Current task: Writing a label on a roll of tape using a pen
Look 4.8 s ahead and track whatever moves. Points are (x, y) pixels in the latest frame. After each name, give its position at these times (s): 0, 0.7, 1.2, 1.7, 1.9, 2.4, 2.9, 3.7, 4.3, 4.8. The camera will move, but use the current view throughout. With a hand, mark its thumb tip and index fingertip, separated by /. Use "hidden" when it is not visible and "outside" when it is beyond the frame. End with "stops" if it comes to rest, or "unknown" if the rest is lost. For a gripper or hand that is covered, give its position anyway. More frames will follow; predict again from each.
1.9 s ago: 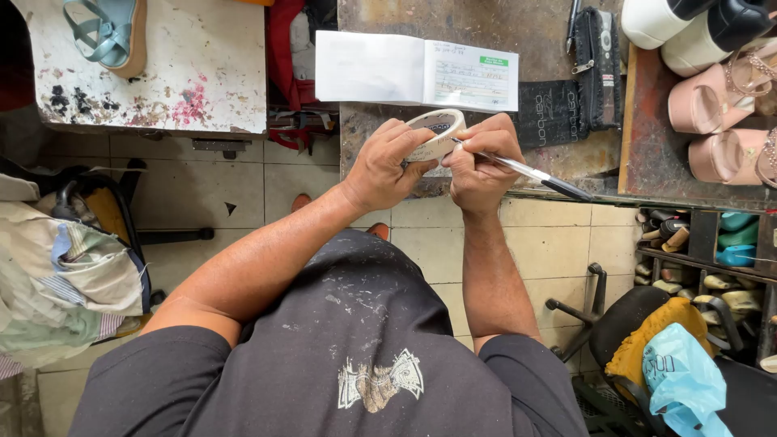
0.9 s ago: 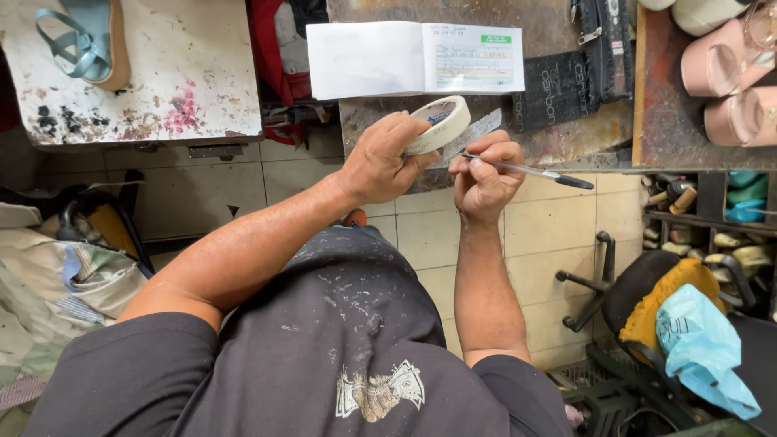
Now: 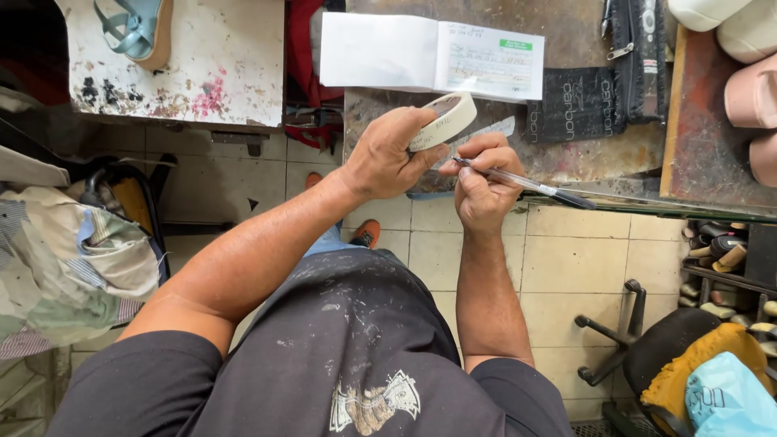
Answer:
clear ballpoint pen with black cap: (524, 183) (554, 151) (541, 163) (539, 166) (533, 169) (528, 175) (532, 171) (537, 167) (552, 162) (539, 171)
left hand: (443, 145)/(436, 126) (443, 154)/(444, 128) (441, 155)/(439, 137) (442, 154)/(445, 135) (442, 154)/(444, 137) (444, 155)/(440, 141) (441, 156)/(441, 141) (441, 158)/(438, 145) (438, 152)/(438, 142) (433, 151)/(421, 148)
right hand: (465, 164)/(477, 168) (472, 131)/(487, 137) (467, 136)/(481, 144) (467, 132)/(479, 143) (462, 134)/(475, 147) (456, 140)/(465, 150) (461, 138)/(471, 150) (468, 135)/(477, 149) (480, 132)/(494, 145) (467, 137)/(479, 151)

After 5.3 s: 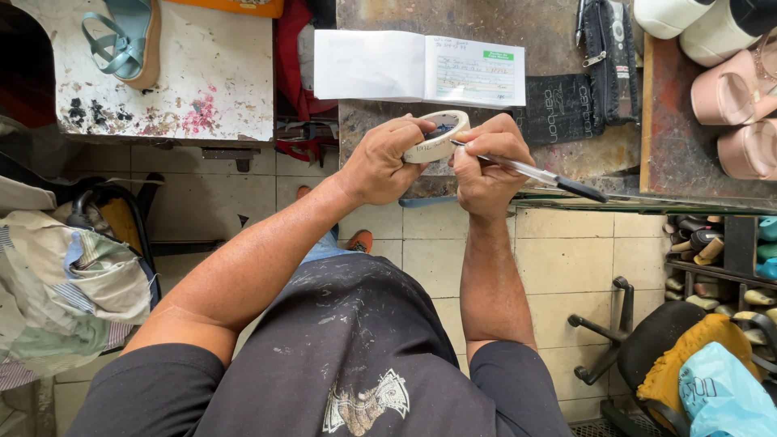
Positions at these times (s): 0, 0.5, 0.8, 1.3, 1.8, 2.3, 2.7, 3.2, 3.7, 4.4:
clear ballpoint pen with black cap: (529, 171) (531, 168) (533, 167) (536, 165) (537, 163) (537, 162) (537, 160) (536, 169) (536, 171) (512, 172)
left hand: (428, 155)/(416, 154) (427, 155)/(416, 155) (427, 157)/(417, 155) (426, 157)/(416, 154) (426, 156)/(416, 155) (427, 157)/(416, 154) (428, 155)/(416, 153) (428, 157)/(421, 153) (437, 156)/(433, 135) (438, 158)/(438, 132)
right hand: (460, 143)/(470, 153) (463, 139)/(472, 151) (465, 138)/(474, 150) (466, 137)/(478, 149) (466, 137)/(478, 150) (469, 134)/(480, 146) (469, 133)/(482, 146) (466, 148)/(479, 159) (464, 145)/(480, 153) (445, 144)/(454, 153)

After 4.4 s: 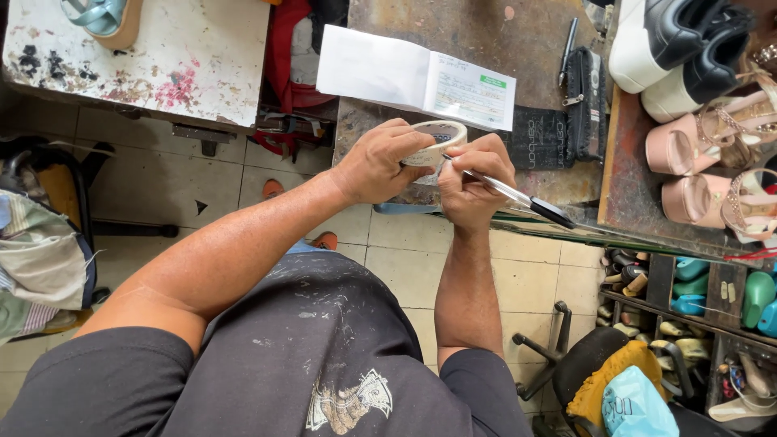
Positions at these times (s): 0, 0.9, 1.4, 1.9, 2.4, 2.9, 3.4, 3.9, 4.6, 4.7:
clear ballpoint pen with black cap: (507, 191) (537, 172) (510, 185) (528, 185) (520, 190) (525, 187) (527, 187) (530, 187) (538, 178) (537, 177)
right hand: (448, 156)/(456, 166) (471, 147)/(482, 158) (450, 154)/(456, 160) (461, 154)/(473, 165) (455, 157)/(465, 167) (462, 155)/(471, 167) (463, 154)/(472, 168) (466, 153)/(474, 167) (472, 148)/(485, 161) (470, 150)/(483, 162)

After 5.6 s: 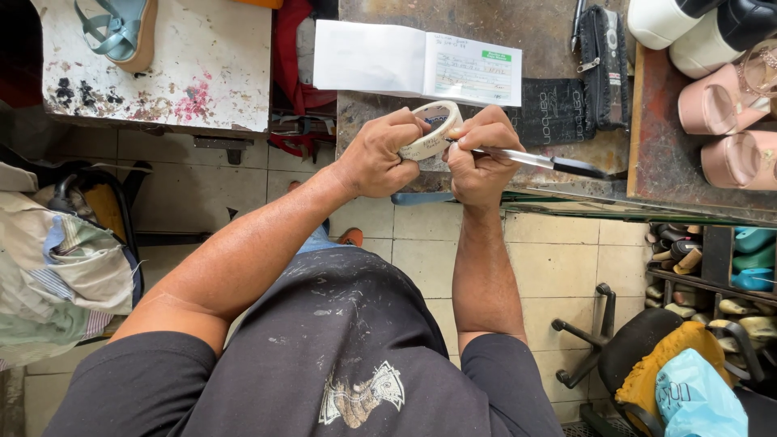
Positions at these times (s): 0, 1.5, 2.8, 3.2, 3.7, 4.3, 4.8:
clear ballpoint pen with black cap: (528, 158) (534, 153) (534, 150) (535, 146) (546, 143) (533, 160) (530, 161)
left hand: (407, 159)/(410, 155) (407, 159)/(413, 154) (406, 159)/(411, 154) (406, 159)/(411, 154) (434, 161)/(427, 150) (427, 152)/(423, 148) (425, 153)/(419, 150)
right hand: (454, 137)/(465, 148) (463, 131)/(474, 144) (463, 128)/(477, 142) (464, 128)/(479, 140) (473, 136)/(490, 143) (462, 134)/(472, 147) (463, 134)/(472, 147)

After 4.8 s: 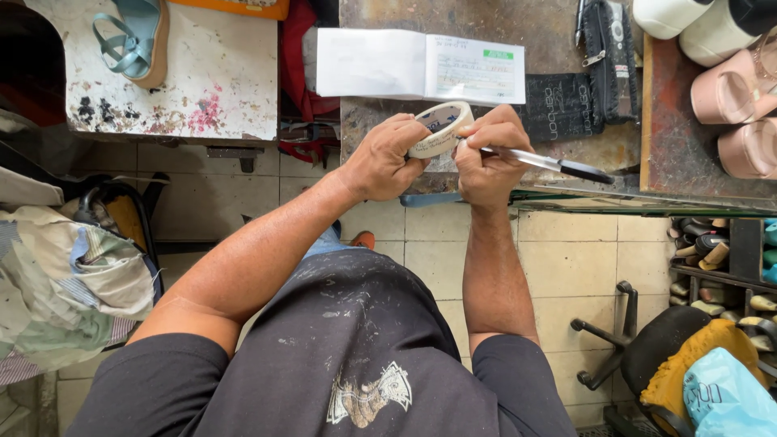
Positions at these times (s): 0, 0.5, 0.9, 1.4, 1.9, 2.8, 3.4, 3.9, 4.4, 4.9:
left hand: (428, 154)/(421, 152) (428, 155)/(421, 153) (428, 154)/(424, 151) (434, 151)/(433, 130) (439, 153)/(438, 129) (436, 153)/(438, 129) (436, 153)/(439, 129) (434, 156)/(437, 135) (433, 154)/(427, 144) (431, 155)/(424, 146)
right hand: (464, 134)/(473, 147) (466, 134)/(475, 148) (468, 134)/(481, 144) (466, 143)/(480, 152) (453, 137)/(463, 145) (456, 137)/(464, 149) (458, 133)/(467, 147) (453, 142)/(468, 152) (456, 136)/(468, 148) (448, 141)/(458, 154)

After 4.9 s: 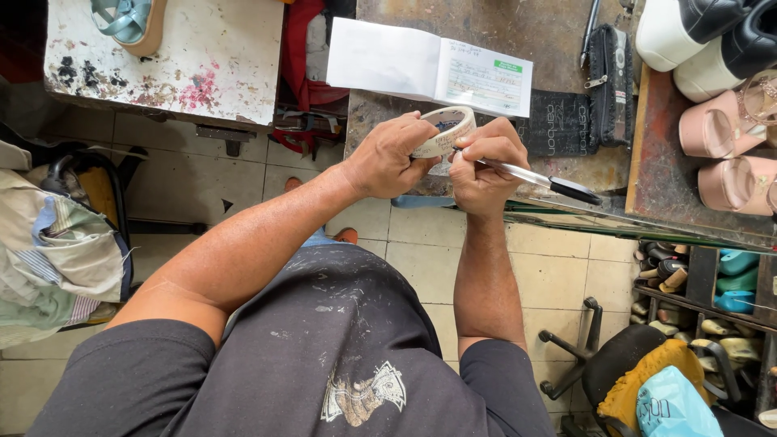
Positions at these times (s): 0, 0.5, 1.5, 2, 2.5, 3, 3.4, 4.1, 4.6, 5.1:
clear ballpoint pen with black cap: (527, 175) (529, 172) (541, 162) (538, 174) (532, 177) (530, 178) (534, 177) (537, 173) (530, 178) (520, 181)

